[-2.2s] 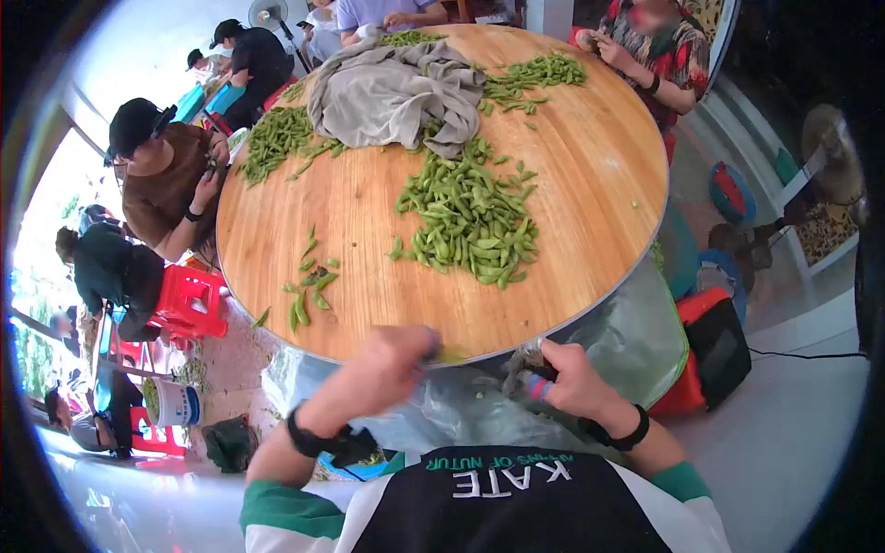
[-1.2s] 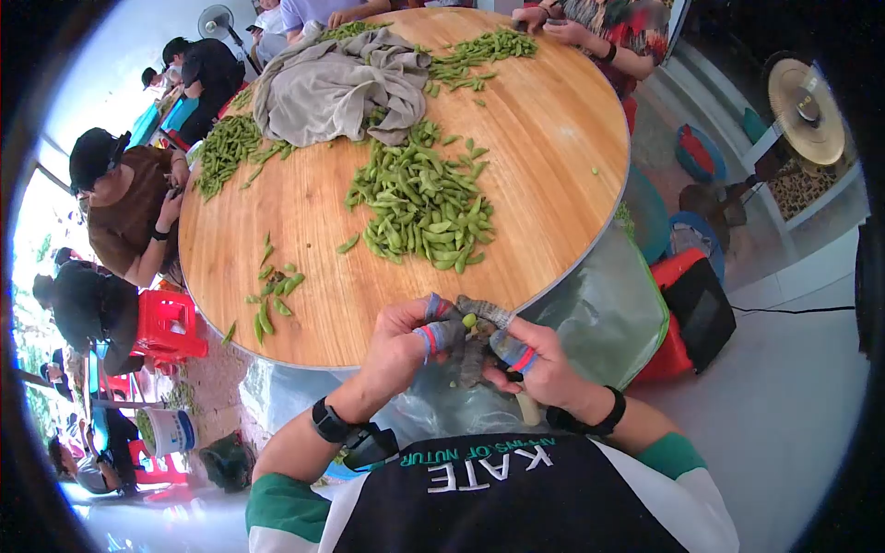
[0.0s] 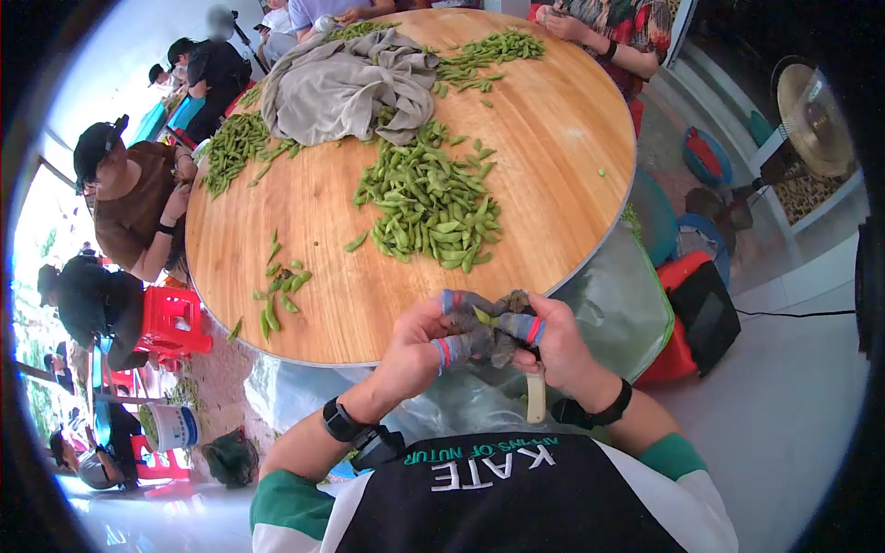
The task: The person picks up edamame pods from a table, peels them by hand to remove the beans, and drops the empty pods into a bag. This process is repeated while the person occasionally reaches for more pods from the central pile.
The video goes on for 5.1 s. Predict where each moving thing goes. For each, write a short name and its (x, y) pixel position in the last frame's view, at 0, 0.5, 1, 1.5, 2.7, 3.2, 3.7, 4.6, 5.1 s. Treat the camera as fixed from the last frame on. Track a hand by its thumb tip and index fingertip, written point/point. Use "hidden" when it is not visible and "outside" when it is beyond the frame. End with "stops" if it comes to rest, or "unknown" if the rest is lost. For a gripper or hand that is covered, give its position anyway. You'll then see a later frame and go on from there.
green edamame pod: (483, 317) (467, 313) (476, 321) (474, 340) hidden hidden hidden hidden hidden
green edamame pod: (355, 242) (355, 242) (355, 242) (355, 242) (461, 305) (477, 323) hidden hidden hidden
green edamame pod: hidden hidden hidden hidden hidden hidden hidden (462, 294) (480, 308)
left hand: (478, 327)/(482, 306) (466, 328)/(474, 314) (464, 329)/(471, 319) (463, 331)/(471, 327) (441, 310)/(443, 304) (463, 325)/(468, 310) (338, 276)/(332, 273) (444, 314)/(447, 300) (465, 326)/(474, 304)
right hand: (510, 318)/(497, 320) (516, 318)/(486, 302) (498, 348)/(473, 320) (495, 352)/(477, 322) (499, 324)/(468, 304) (499, 338)/(471, 317) (499, 333)/(470, 323) (508, 314)/(473, 303) (506, 321)/(479, 314)

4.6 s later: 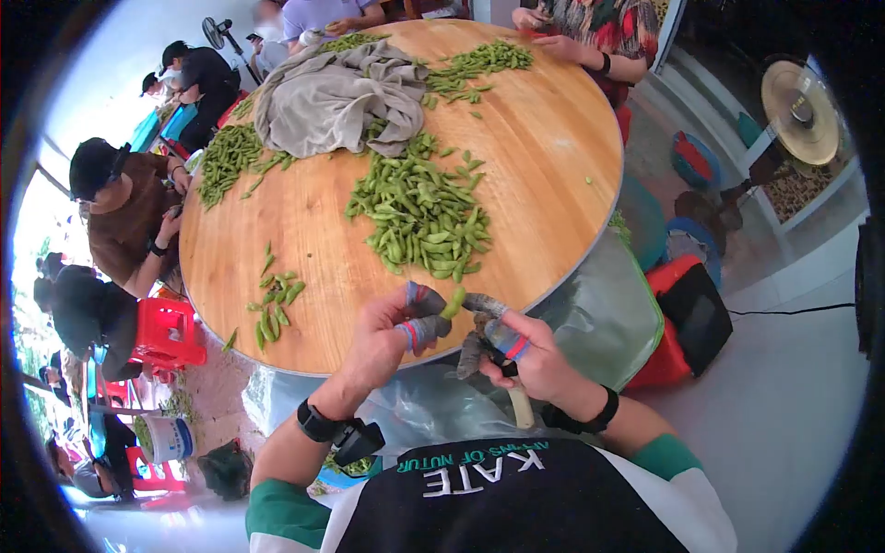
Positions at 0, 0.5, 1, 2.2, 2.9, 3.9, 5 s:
green edamame pod: (454, 303) (471, 317) (473, 331) (478, 339) (484, 343) (477, 326) (475, 350)
left hand: (436, 323)/(439, 309) (456, 334)/(465, 312) (445, 338)/(458, 331) (455, 354)/(464, 349) (464, 355)/(483, 347) (468, 330)/(472, 323) (459, 367)/(477, 340)
right hand: (499, 322)/(464, 312) (497, 329)/(470, 322) (498, 329)/(472, 336) (484, 354)/(480, 320) (500, 352)/(497, 329) (500, 349)/(475, 319) (500, 351)/(493, 328)

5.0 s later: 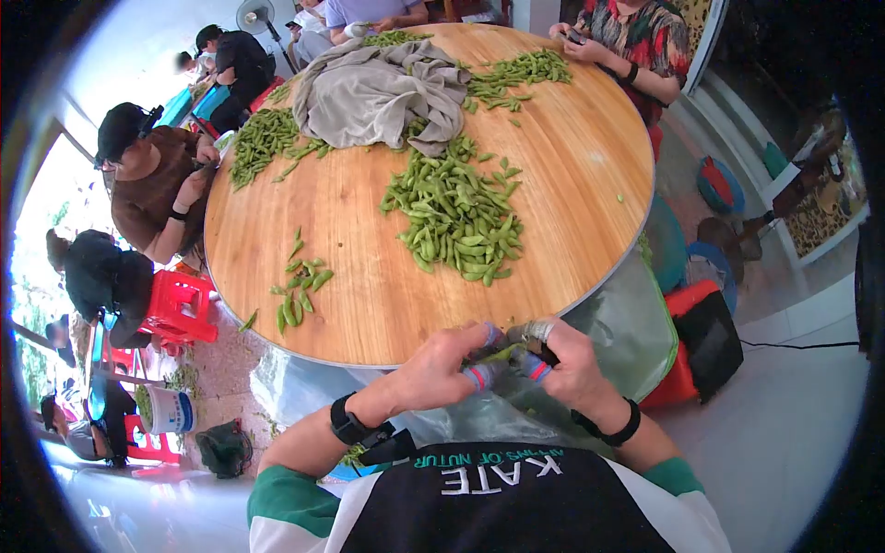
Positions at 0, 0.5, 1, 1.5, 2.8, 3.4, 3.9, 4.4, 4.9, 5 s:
green edamame pod: hidden hidden hidden hidden hidden (415, 257) (497, 322) stops
left hand: (483, 369)/(503, 345) (400, 264)/(420, 243) (459, 294)/(469, 282) (493, 332)/(502, 326) (397, 225)/(403, 211) (406, 267)/(409, 251) (480, 331)/(485, 312) (484, 331)/(483, 312) (486, 332)/(485, 320) (488, 331)/(488, 318)
right hand: (524, 357)/(520, 334) (520, 355)/(503, 326) (539, 333)/(515, 299) (528, 346)/(505, 314) (527, 340)/(503, 319) (532, 335)/(508, 317) (524, 332)/(497, 310) (518, 339)/(493, 320) stops

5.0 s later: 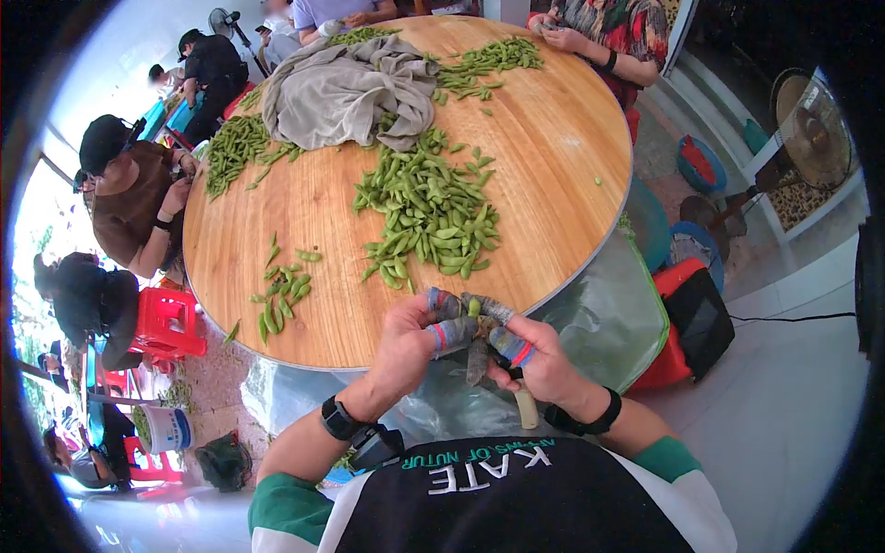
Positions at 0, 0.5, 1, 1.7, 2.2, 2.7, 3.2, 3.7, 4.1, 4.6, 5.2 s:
green edamame pod: (474, 308) (474, 309) (479, 317) (476, 305) (484, 328) (481, 348) (486, 350) (488, 342) (479, 364) hidden hidden
left hand: (467, 325)/(467, 312) (466, 326)/(469, 314) (467, 325)/(472, 314) (464, 329)/(459, 314) (470, 340)/(468, 334) (471, 362)/(477, 350) (466, 361)/(476, 353) (459, 357)/(471, 343) (438, 373)/(453, 351) (283, 285)/(286, 268) (381, 250)/(381, 235)
right hand: (498, 331)/(471, 312) (496, 329)/(469, 312) (501, 324)/(478, 319) (501, 323)/(477, 315) (492, 338)/(487, 307) (493, 349)/(485, 332) (499, 352)/(492, 334) (485, 355)/(487, 331) (497, 349)/(493, 334) (508, 344)/(488, 345) (509, 327)/(481, 323)

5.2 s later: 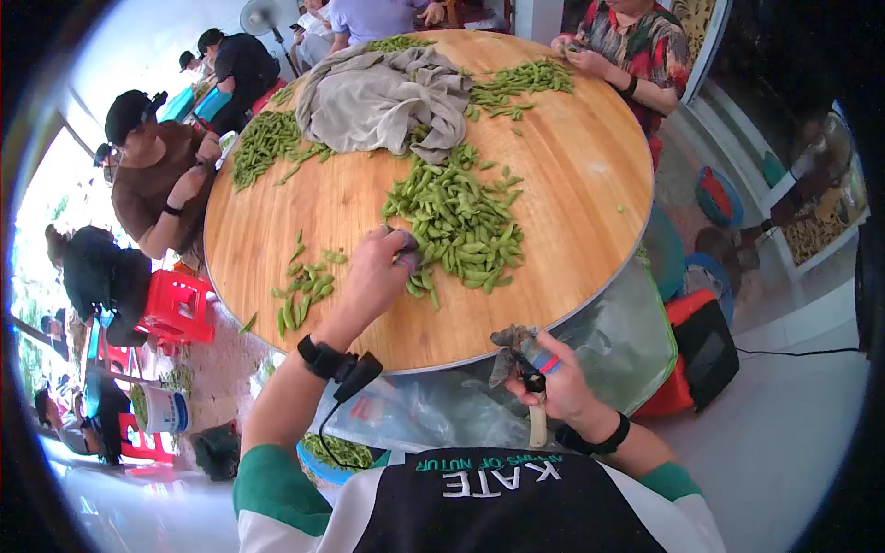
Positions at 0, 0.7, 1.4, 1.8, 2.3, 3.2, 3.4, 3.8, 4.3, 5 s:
small knife with cream handle: (536, 413) (544, 408) (549, 410) (543, 414) (538, 402) (522, 431) (526, 432) (536, 424) (546, 415) (546, 408)
green edamame pod: hidden (504, 319) (508, 325) (496, 329) hidden hidden hidden (518, 378) hidden hidden
left hand: (408, 258)/(409, 243) (490, 324)/(490, 329) (488, 329)/(485, 328) (487, 343)/(490, 328) (495, 358)/(495, 352) (492, 374)/(494, 344) (495, 378)/(497, 342) (498, 405)/(519, 362) (346, 300)/(352, 283) (425, 276)/(419, 266)
right hand: (527, 343)/(500, 337) (530, 339)/(503, 312) (528, 334)/(506, 331) (524, 333)/(497, 339) (534, 326)/(517, 340) (512, 363)/(504, 361) (508, 373)/(509, 357) (546, 359)/(541, 342) (552, 333)/(523, 342) (540, 332)/(505, 330)

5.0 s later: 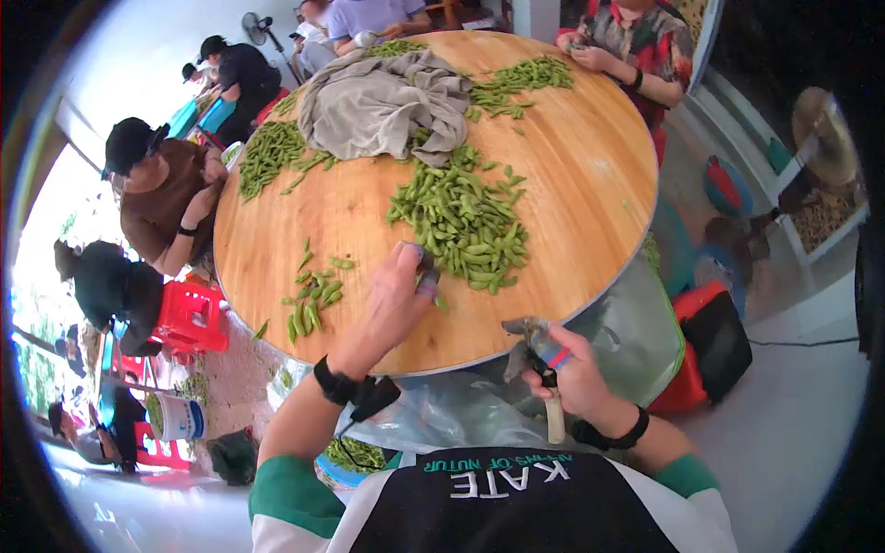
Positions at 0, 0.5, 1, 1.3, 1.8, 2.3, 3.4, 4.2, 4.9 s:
small knife with cream handle: (553, 408) (546, 408) (549, 410) (550, 418) (546, 418) (526, 410) (540, 416) (544, 409) (548, 412)
green edamame pod: hidden (508, 325) (508, 333) (508, 335) (504, 343) hidden hidden hidden hidden
left hand: (430, 279)/(423, 270) (496, 336)/(497, 320) (492, 343)/(494, 326) (487, 351)/(489, 326) (490, 350)/(490, 344) (494, 352)/(500, 358) (410, 271)/(407, 259) (494, 343)/(499, 327) (480, 356)/(483, 332)
right hand: (545, 331)/(511, 330) (532, 344)/(507, 332) (529, 341)/(500, 336) (534, 343)/(506, 340) (525, 350)/(508, 351) (505, 355)/(513, 346) (525, 349)/(497, 347) (527, 343)/(500, 329) (533, 328)/(501, 341)

